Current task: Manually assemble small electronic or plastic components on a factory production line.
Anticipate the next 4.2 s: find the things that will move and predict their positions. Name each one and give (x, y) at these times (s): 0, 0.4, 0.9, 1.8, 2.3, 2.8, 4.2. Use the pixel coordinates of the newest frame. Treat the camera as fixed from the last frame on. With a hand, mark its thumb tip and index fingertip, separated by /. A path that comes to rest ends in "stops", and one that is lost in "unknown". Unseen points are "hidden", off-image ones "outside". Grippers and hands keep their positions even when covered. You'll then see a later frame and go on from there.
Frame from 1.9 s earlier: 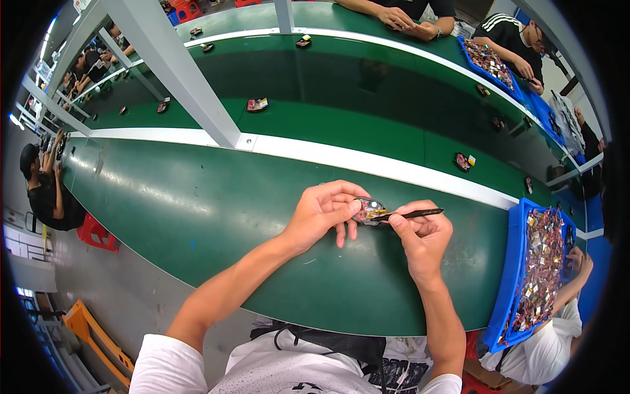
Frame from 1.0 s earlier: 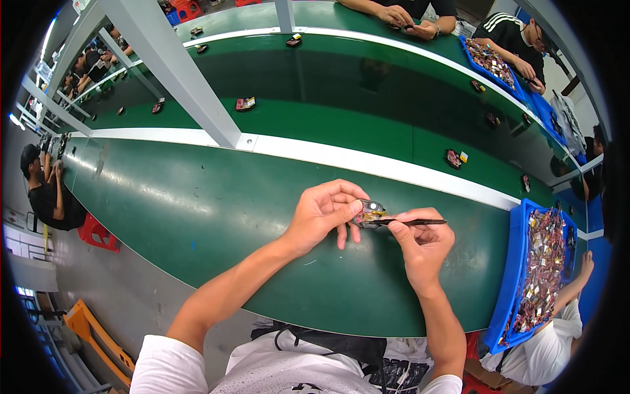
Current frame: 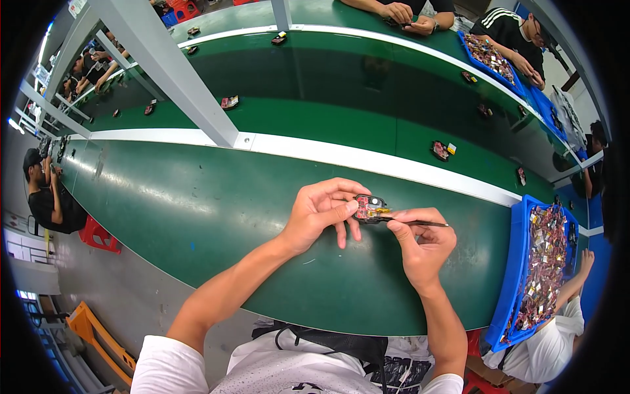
black tweezers: (413, 223) (410, 222) (408, 222) (404, 226) (400, 236) (385, 245) (389, 221)
black plastic housing with circuit board: (371, 208) (371, 211) (370, 212) (367, 210) (368, 213) (366, 215) (297, 109)
black plastic housing with circuit board: (441, 150) (441, 150) (441, 150) (441, 150) (441, 150) (441, 150) (375, 135)
left hand: (355, 203)/(367, 192) (357, 205)/(368, 197) (358, 204)/(370, 197) (354, 201)/(365, 196) (356, 204)/(367, 198) (363, 215)/(364, 200) (366, 124)/(353, 126)
right hand: (391, 219)/(398, 217) (388, 219)/(395, 217) (388, 219)/(395, 217) (383, 222)/(390, 220) (378, 230)/(383, 229) (372, 232)/(372, 237) (378, 215)/(384, 215)

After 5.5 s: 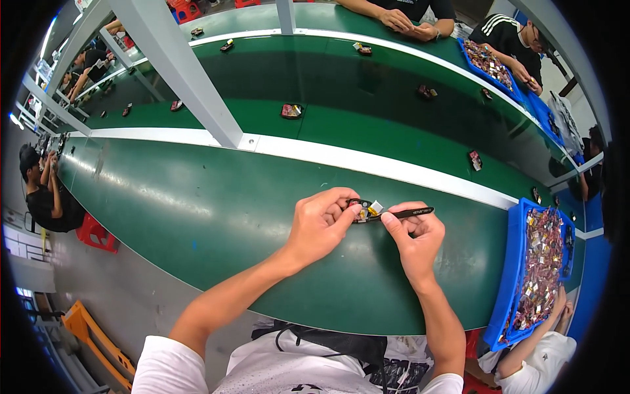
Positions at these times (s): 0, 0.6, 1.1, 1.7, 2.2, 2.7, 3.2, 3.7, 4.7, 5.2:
black tweezers: (404, 214) (404, 212) (407, 220) (405, 228) (403, 227) (402, 228) (394, 240) (384, 244) (390, 230) (385, 228)
black plastic housing with circuit board: (363, 211) (365, 211) (368, 211) (369, 214) (368, 215) (366, 215) (364, 216) (360, 219) (313, 111) (291, 109)
black plastic housing with circuit board: (474, 160) (474, 160) (474, 160) (474, 160) (474, 160) (474, 160) (474, 160) (474, 160) (474, 160) (432, 147)
right hand: (387, 215)/(392, 211) (390, 214)/(393, 209) (389, 219)/(395, 215) (385, 222)/(391, 222) (384, 224)/(389, 223) (381, 225)/(389, 222) (375, 232)/(379, 233) (369, 235)/(371, 237) (378, 222)/(387, 222) (375, 221)/(384, 220)

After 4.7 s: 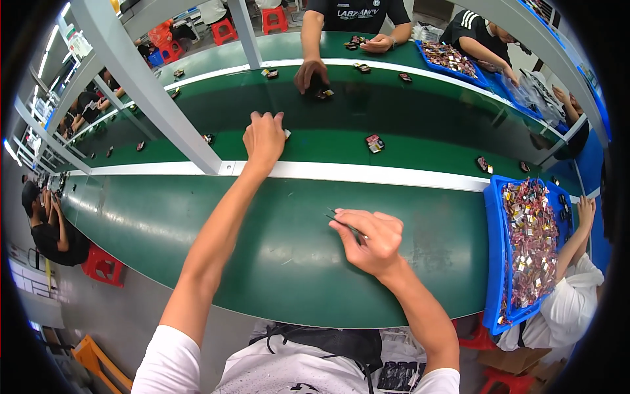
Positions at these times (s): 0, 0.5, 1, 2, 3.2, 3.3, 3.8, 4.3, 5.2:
black tweezers: (348, 226) (345, 225) (353, 214) (361, 211) (365, 213) (366, 216) (365, 216) stops
black plastic housing with circuit board: (283, 135) (264, 136) stops
black plastic housing with circuit board: (375, 144) (368, 143) (343, 165) (309, 205) (315, 206) (316, 206) (316, 206) stops
left hand: (282, 115)/(275, 119) (363, 137)/(359, 133) (333, 160)/(331, 157) (322, 209)/(325, 203) (327, 210)/(333, 204) stops
right hand: (337, 220)/(343, 218) (336, 221)/(341, 218) (341, 217)/(348, 212) (347, 214)/(352, 209) (350, 215)/(355, 211) (350, 216)/(356, 213) (348, 217)/(353, 214) stops

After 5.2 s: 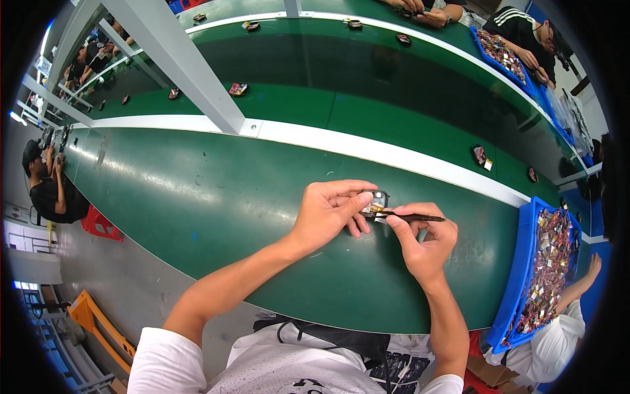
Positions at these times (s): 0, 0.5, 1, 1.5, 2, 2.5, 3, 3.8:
black tweezers: (411, 217) (409, 227) (412, 227) (414, 223) (411, 228) (402, 238) (401, 224) (399, 210)
black plastic housing with circuit board: (375, 204) (375, 205) (379, 205) (381, 207) (377, 205) (378, 207) (376, 192) (327, 98)
black plastic housing with circuit board: (479, 156) (479, 156) (479, 156) (479, 156) (479, 156) (479, 156) (479, 156) (434, 142)
left hand: (368, 195)/(374, 189) (367, 196)/(375, 190) (367, 199)/(376, 187) (366, 200)/(376, 187) (366, 197)/(375, 189) (370, 204)/(375, 191) (365, 181)/(367, 172) (421, 122)/(414, 120)
right hand: (393, 214)/(398, 210) (389, 219)/(394, 218) (390, 220)/(397, 220) (393, 219)/(401, 215) (390, 221)/(396, 221) (385, 226)/(388, 228) (386, 219)/(392, 218) (390, 206)/(398, 200)

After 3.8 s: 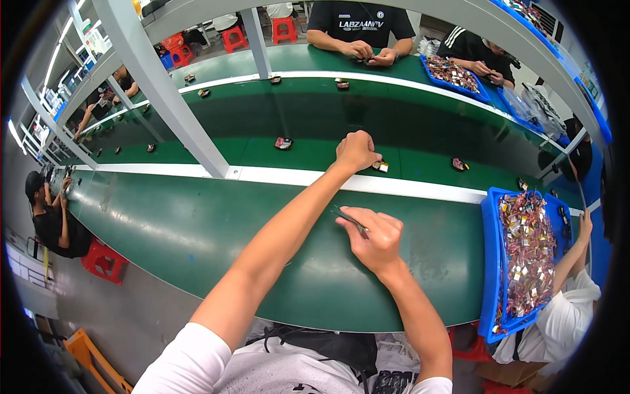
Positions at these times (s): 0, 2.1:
black plastic housing with circuit board: (377, 164) (310, 200)
left hand: (375, 152)/(369, 152) (327, 211)/(329, 204)

